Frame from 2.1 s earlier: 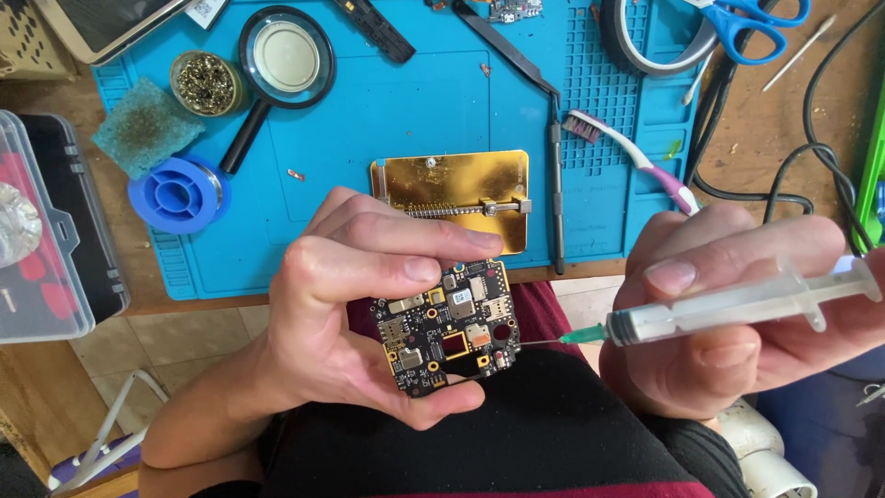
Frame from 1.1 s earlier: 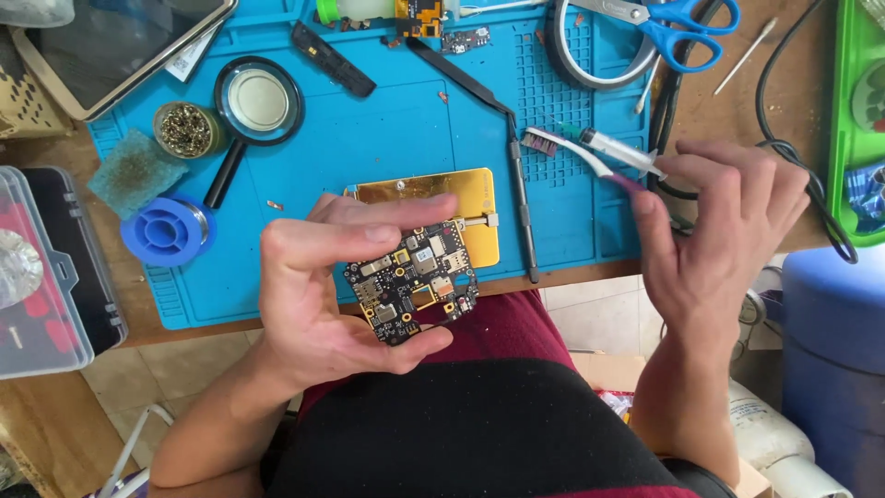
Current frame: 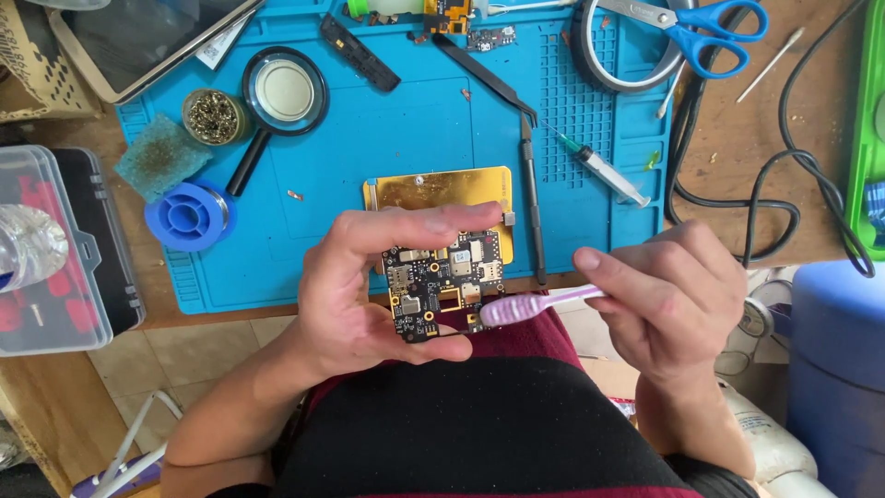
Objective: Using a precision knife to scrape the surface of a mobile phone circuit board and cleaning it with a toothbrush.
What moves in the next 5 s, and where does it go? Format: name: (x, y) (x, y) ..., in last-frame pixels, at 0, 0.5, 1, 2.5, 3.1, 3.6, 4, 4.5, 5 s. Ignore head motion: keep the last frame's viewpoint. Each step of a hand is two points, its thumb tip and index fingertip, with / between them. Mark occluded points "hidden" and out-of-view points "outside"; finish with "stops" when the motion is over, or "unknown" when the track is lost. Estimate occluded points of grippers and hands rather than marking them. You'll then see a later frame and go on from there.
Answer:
black phone circuit board: (442, 285) (470, 282) (456, 272) (456, 326) (459, 321) (464, 318) (466, 299) (444, 287) (422, 285)
purple and white toothbrush: (581, 293) (553, 301) (562, 290) (584, 313) (583, 309) (555, 287) (626, 235) (659, 156) (649, 157)
left hand: (466, 360)/(441, 238) (492, 353)/(471, 245) (480, 339)/(454, 236) (492, 385)/(446, 289) (496, 387)/(451, 281) (452, 412)/(494, 254) (466, 394)/(469, 235) (454, 385)/(454, 218) (439, 380)/(427, 216)
right hand: (601, 301)/(587, 257) (566, 308)/(553, 263) (568, 295)/(558, 257) (533, 333)/(528, 331) (530, 340)/(531, 337) (523, 322)/(508, 301) (615, 279)/(593, 251) (614, 204)/(635, 200) (545, 230)/(575, 232)

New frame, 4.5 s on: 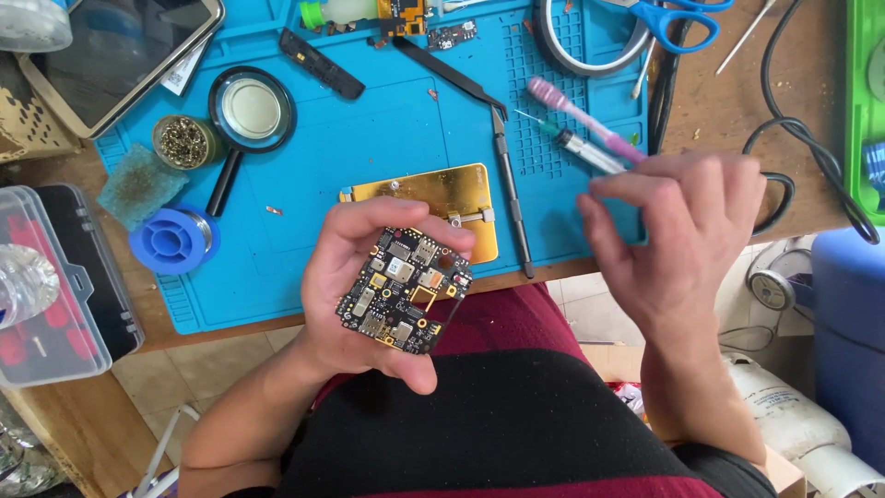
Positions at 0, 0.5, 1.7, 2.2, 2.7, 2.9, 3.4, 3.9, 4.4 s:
black phone circuit board: (404, 290) (382, 290) (381, 343) (396, 350) stops
metal precision knife: (512, 194) (518, 187) (656, 316) (591, 375) (613, 379) (605, 380) (612, 406) stops
left hand: (421, 388)/(409, 220) (406, 383)/(381, 220) (411, 448)/(381, 266) (429, 458)/(397, 282) stops
right hand: (583, 188)/(605, 182) (521, 220)/(552, 219) (674, 355)/(704, 319) (536, 348)/(583, 357) (538, 374)/(577, 348) (539, 375)/(588, 348) (550, 404)/(606, 375) (535, 403)/(596, 376) (537, 400)/(598, 373)

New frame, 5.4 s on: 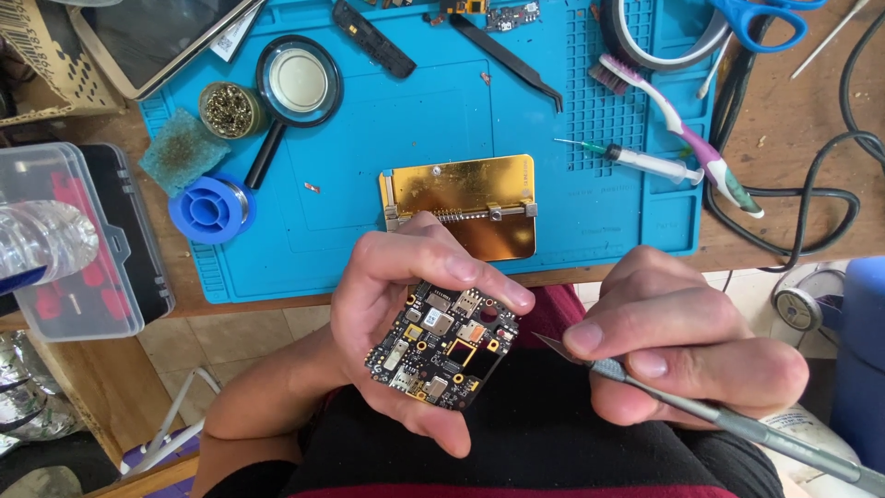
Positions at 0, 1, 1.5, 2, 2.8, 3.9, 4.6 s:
left hand: (467, 457)/(459, 277) (477, 473)/(467, 297) (474, 471)/(468, 294) (477, 466)/(468, 291) stops
right hand: (612, 400)/(666, 372) (577, 395)/(633, 369) (574, 391)/(632, 369) (567, 391)/(630, 368) stops

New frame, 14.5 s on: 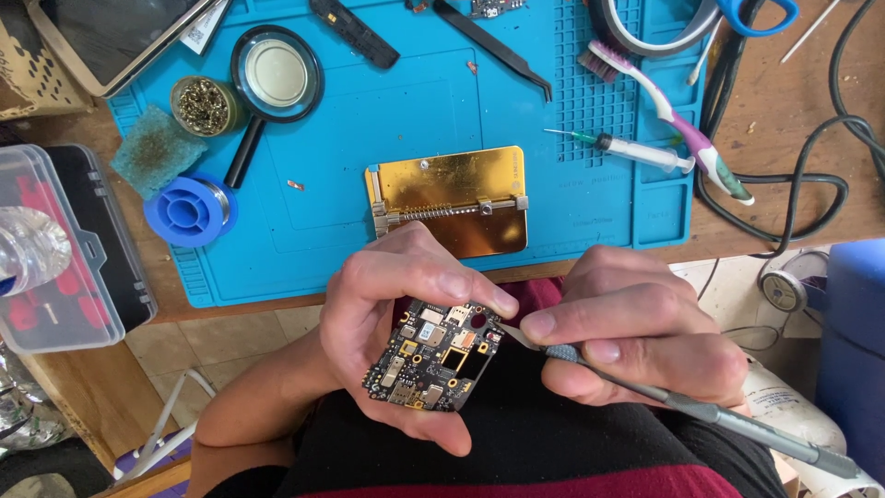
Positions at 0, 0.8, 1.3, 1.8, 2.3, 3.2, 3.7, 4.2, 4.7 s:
metal precision knife: (676, 400) (684, 412) (689, 412) (676, 412) (663, 415) stops
left hand: (473, 457)/(453, 293) (464, 463)/(447, 293) (466, 465)/(450, 291) (461, 467)/(452, 292) (443, 463)/(443, 281) (445, 458)/(441, 279) (449, 454)/(441, 277) stops
right hand: (551, 377)/(612, 360) (553, 376)/(615, 367) (554, 378)/(613, 367) (545, 370)/(588, 358) (539, 369)/(600, 370) (527, 365)/(598, 370) (526, 365)/(599, 368) (532, 364)/(598, 369) (534, 367)/(601, 369)

